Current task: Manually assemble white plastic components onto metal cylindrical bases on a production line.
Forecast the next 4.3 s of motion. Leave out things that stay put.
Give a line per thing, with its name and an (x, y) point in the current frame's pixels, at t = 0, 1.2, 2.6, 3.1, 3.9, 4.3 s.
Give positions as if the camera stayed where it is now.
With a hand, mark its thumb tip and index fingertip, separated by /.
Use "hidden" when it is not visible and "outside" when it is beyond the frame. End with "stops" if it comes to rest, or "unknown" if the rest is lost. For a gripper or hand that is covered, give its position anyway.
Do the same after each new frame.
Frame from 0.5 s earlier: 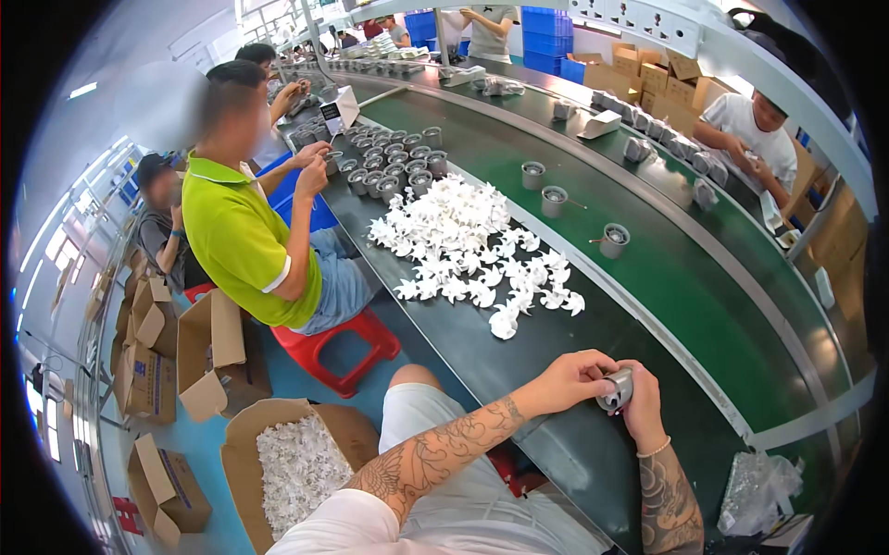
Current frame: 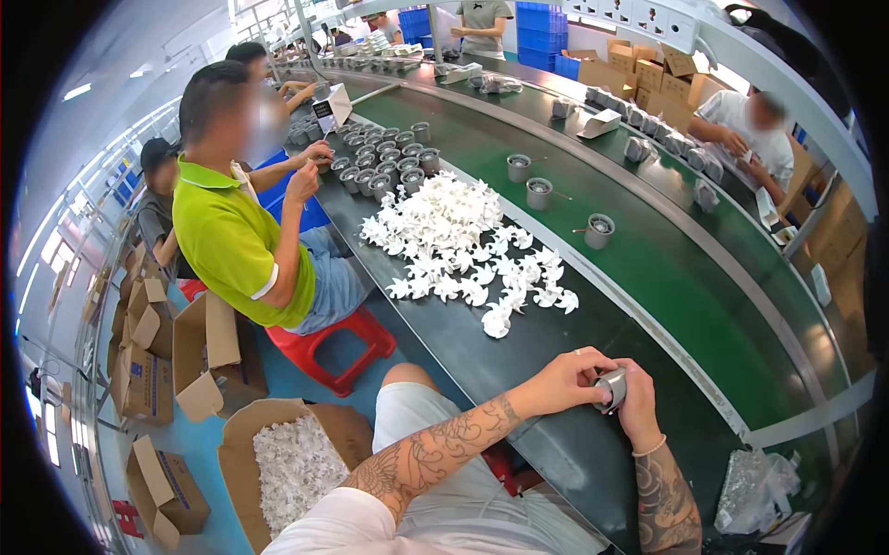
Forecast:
gray cylindrical base: (611, 390) (643, 404) (616, 414) (645, 411) (697, 402) (706, 400)
left hand: (600, 397)/(615, 369) (592, 395)/(605, 368) (596, 391)/(612, 370) (594, 393)/(613, 372) (576, 391)/(600, 366) (585, 393)/(606, 367)
right hand: (634, 362)/(607, 370) (628, 363)/(606, 367) (628, 364)/(606, 369) (624, 365)/(603, 366) (615, 364)/(594, 365) (616, 363)/(596, 364)

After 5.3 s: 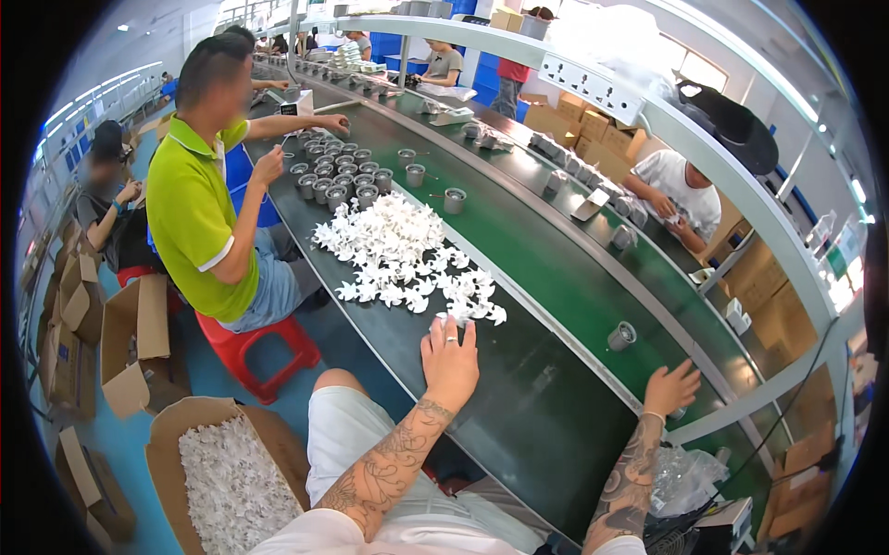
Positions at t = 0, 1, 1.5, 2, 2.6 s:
gray cylindrical base: hidden (601, 375) (607, 378) (560, 370) (561, 370)
white plastic fan impeller: hidden (459, 332) (500, 344) (543, 356) (550, 384)
left hand: (470, 350)/(467, 324) (465, 342)/(459, 325) (486, 353)/(482, 341) (543, 363)/(548, 349) (546, 388)/(553, 382)
right hand: (667, 366)/(689, 355) (599, 381)/(605, 361) (601, 379)/(615, 358) (587, 360)/(566, 354) (581, 359)/(552, 361)

